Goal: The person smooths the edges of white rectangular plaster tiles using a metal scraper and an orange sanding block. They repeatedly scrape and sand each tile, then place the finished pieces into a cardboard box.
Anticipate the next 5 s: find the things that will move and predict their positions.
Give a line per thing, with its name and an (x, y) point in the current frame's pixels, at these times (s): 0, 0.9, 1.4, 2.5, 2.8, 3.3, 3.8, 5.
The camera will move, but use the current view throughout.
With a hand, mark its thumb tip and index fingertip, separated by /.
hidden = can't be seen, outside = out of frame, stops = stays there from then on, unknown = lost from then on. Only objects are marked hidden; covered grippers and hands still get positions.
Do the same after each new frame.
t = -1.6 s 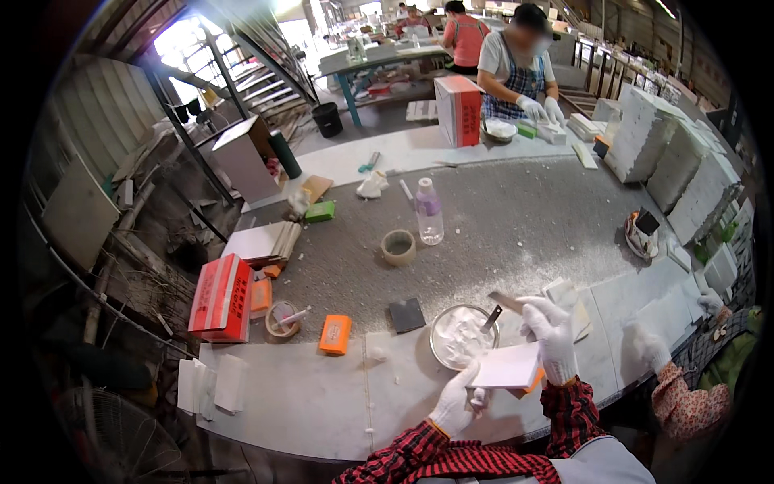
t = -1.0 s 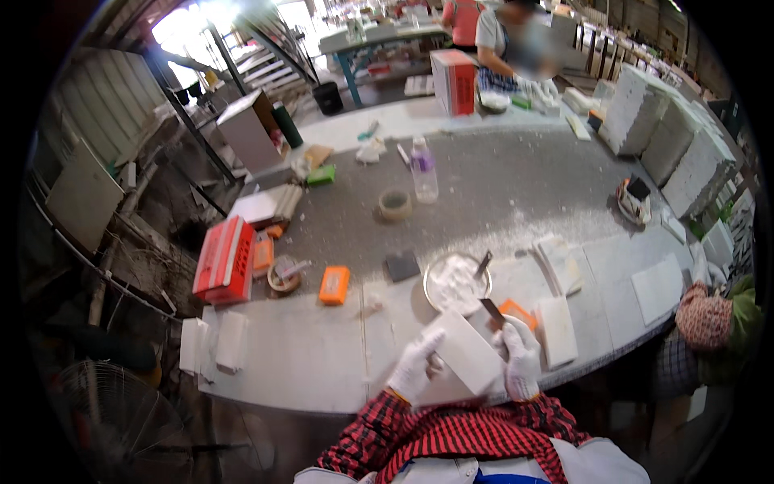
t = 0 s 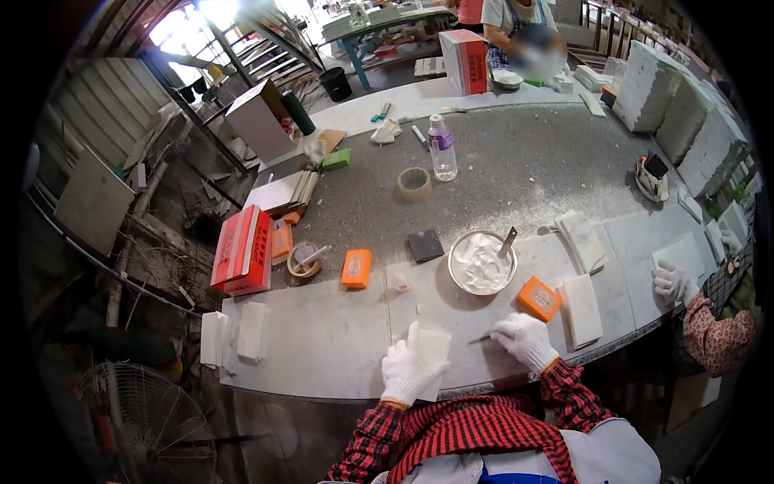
white rectangular tile: (431, 361) (412, 361) (415, 358) (440, 349) (441, 347) (443, 342) (426, 350) (425, 336)
flat metal scraper blade: (480, 339) (496, 312) (505, 304) (460, 338) (460, 339) (456, 348) (481, 327) (459, 312)
left hand: (444, 362)/(414, 322) (473, 360)/(458, 327) (476, 357)/(476, 329) (448, 364)/(448, 330) (447, 365)/(447, 330) (447, 364)/(447, 332) (471, 384)/(467, 349) (417, 352)/(416, 328)
right hand: (496, 336)/(496, 332) (513, 316)/(515, 313) (522, 310)/(522, 307) (477, 337)/(472, 333) (476, 340)/(472, 336) (467, 358)/(467, 351) (495, 338)/(493, 329) (474, 328)/(470, 315)

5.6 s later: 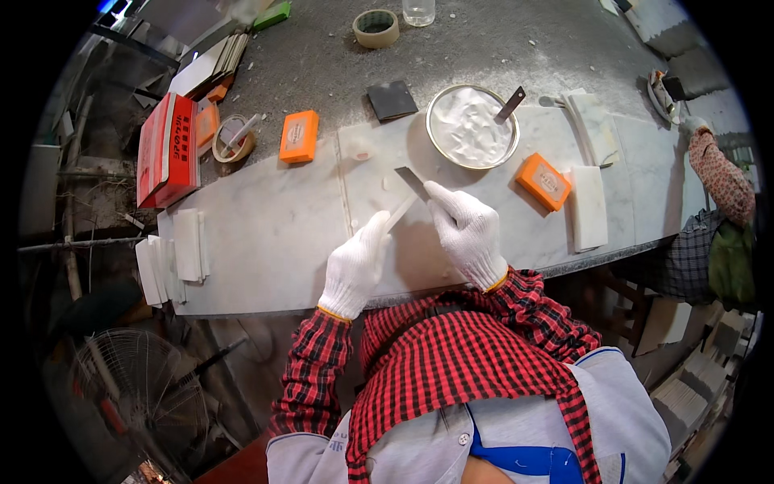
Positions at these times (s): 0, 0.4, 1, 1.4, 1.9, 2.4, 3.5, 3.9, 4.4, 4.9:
white rectangular tile: (397, 217) (396, 212) (391, 222) (396, 216) (401, 209) (394, 216) (399, 216) (402, 217) (451, 208) (447, 257)
flat metal scraper blade: (411, 183) (419, 169) (397, 187) (405, 179) (437, 195) (410, 260) (484, 194) (504, 147) (515, 147) (515, 147)
left hand: (386, 237)/(384, 212) (386, 237)/(380, 211) (390, 238)/(384, 214) (391, 237)/(383, 214) (394, 235)/(385, 213) (388, 235)/(383, 213) (388, 238)/(384, 216) (389, 239)/(389, 217) (432, 241)/(436, 209) (428, 243)/(411, 198)
right hand: (435, 205)/(431, 185) (440, 189)/(437, 172) (425, 206)/(419, 185) (428, 198)/(423, 178) (458, 210)/(448, 204) (436, 269)/(414, 263) (488, 201)/(499, 209) (516, 180)/(521, 151) (463, 226)/(468, 183) (472, 222)/(452, 183)

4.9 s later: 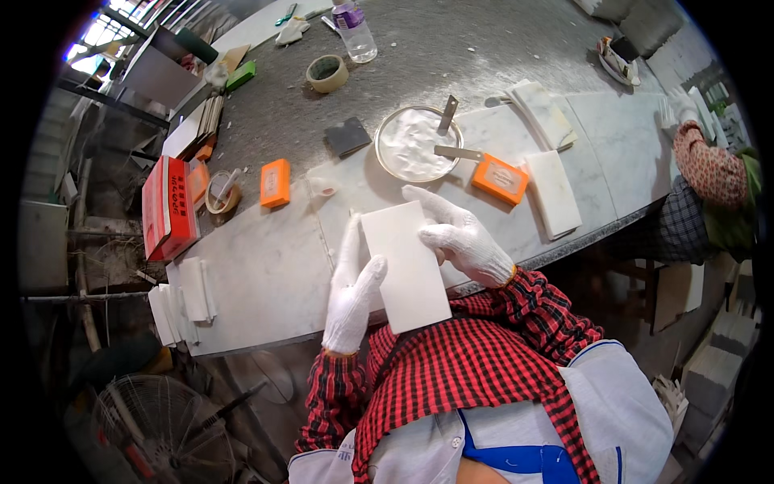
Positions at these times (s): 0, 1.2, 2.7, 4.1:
white rectangular tile: (408, 266) (407, 262) (406, 270) (371, 275)
orange sanding block: (499, 179) (474, 240) (434, 249) (479, 208)
left hand: (383, 255)/(367, 219) (387, 244)/(387, 225) (396, 260)/(393, 243) (357, 249)/(388, 226)
right hand: (423, 230)/(405, 200) (474, 237)/(470, 204) (436, 255)/(441, 210) (437, 293)/(414, 260)

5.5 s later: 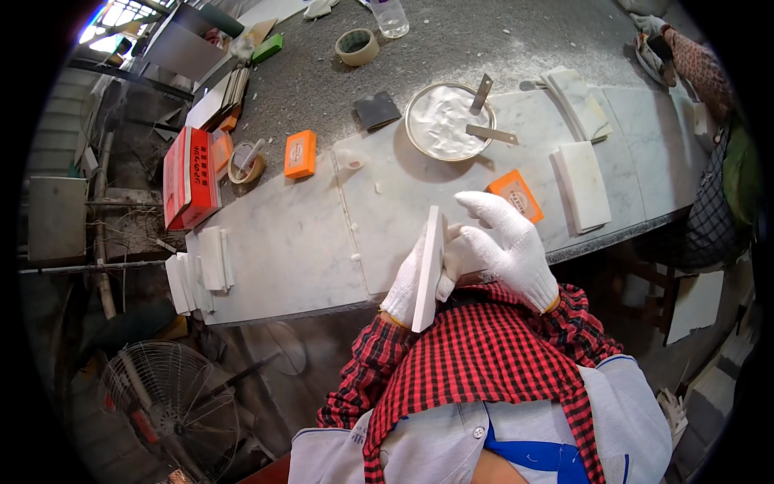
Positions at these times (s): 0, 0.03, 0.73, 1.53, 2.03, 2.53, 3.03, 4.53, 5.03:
white rectangular tile: (427, 269) (428, 266) (440, 270) (442, 271) (442, 266) (448, 276) (451, 289) (451, 291) (443, 275)
flat metal scraper blade: (491, 134) (491, 134) (485, 134) (432, 203) (451, 177) (430, 199) (433, 224) (428, 221) (474, 175)
right hand: (469, 234)/(463, 198) (472, 231)/(468, 195) (503, 137)/(503, 128) (465, 215)/(456, 198) (477, 197)/(464, 181) (463, 214)/(448, 195) (469, 237)/(456, 219) (463, 234)/(451, 212) (495, 195)/(480, 181)

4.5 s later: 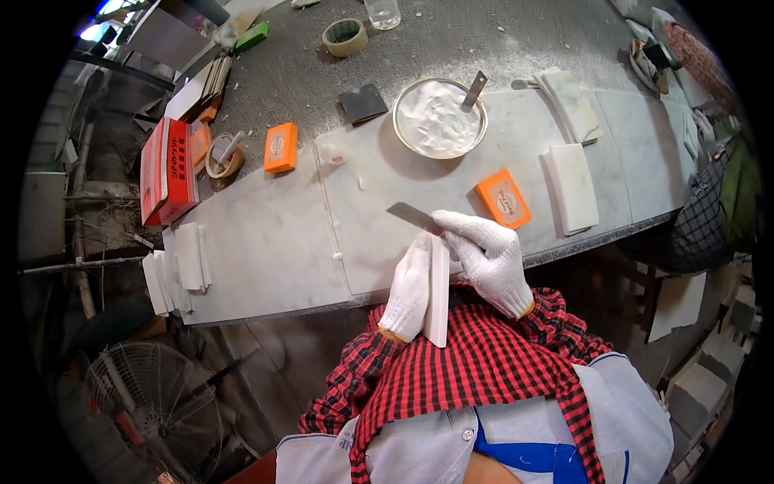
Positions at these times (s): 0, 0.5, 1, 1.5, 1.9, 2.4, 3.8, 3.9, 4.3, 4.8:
white rectangular tile: (438, 290) (429, 274) (406, 243) (404, 241) (435, 230) (552, 223) (599, 171) stops
flat metal scraper blade: (415, 218) (464, 171) (458, 192) (462, 163) (487, 185) (566, 204) (540, 167) (508, 182) (450, 199) (415, 192)
left hand: (418, 234)/(443, 242) (406, 225)/(430, 226) (403, 229)/(375, 198) (393, 226)/(375, 201) (423, 227)/(399, 193) (496, 212)/(476, 178) (528, 216)/(520, 188) (509, 205)/(505, 188) (465, 191)/(471, 182) (438, 204)/(442, 192)
right hand: (451, 233)/(439, 209) (485, 193)/(469, 178) (472, 193)/(478, 195) (459, 201)/(474, 165) (479, 207)/(471, 209) (551, 223)/(543, 224) (545, 193)/(535, 197) (520, 210)/(507, 211) (497, 254)/(483, 240) (484, 98)/(489, 56)

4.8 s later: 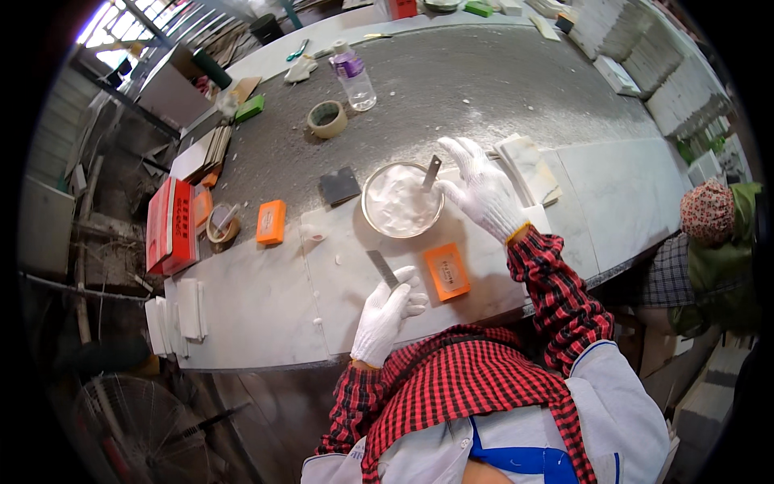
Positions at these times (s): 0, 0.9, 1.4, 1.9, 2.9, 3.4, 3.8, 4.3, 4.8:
flat metal scraper blade: (383, 270) (426, 260) (436, 264) (434, 259) (446, 264) (360, 264) (433, 284) (428, 296) hidden
metal scraper blade with hole: (431, 173) (425, 240) (440, 262) (414, 273) (468, 214) (462, 227) (427, 194) (432, 197) hidden
left hand: (402, 280)/(408, 268) (432, 273)/(447, 281) (436, 286)/(445, 297) (435, 283)/(444, 293) (442, 284)/(452, 292) (375, 275)/(395, 274) (441, 304)/(458, 302) (453, 320)/(465, 324) (439, 345)/(444, 336)
right hand: (441, 183)/(445, 143) (454, 255)/(453, 257) (453, 270)/(449, 264) (449, 278)/(446, 274) (485, 234)/(486, 230) (487, 246)/(481, 242) (442, 196)/(447, 187) (438, 314)/(437, 301) (425, 213)/(426, 211)

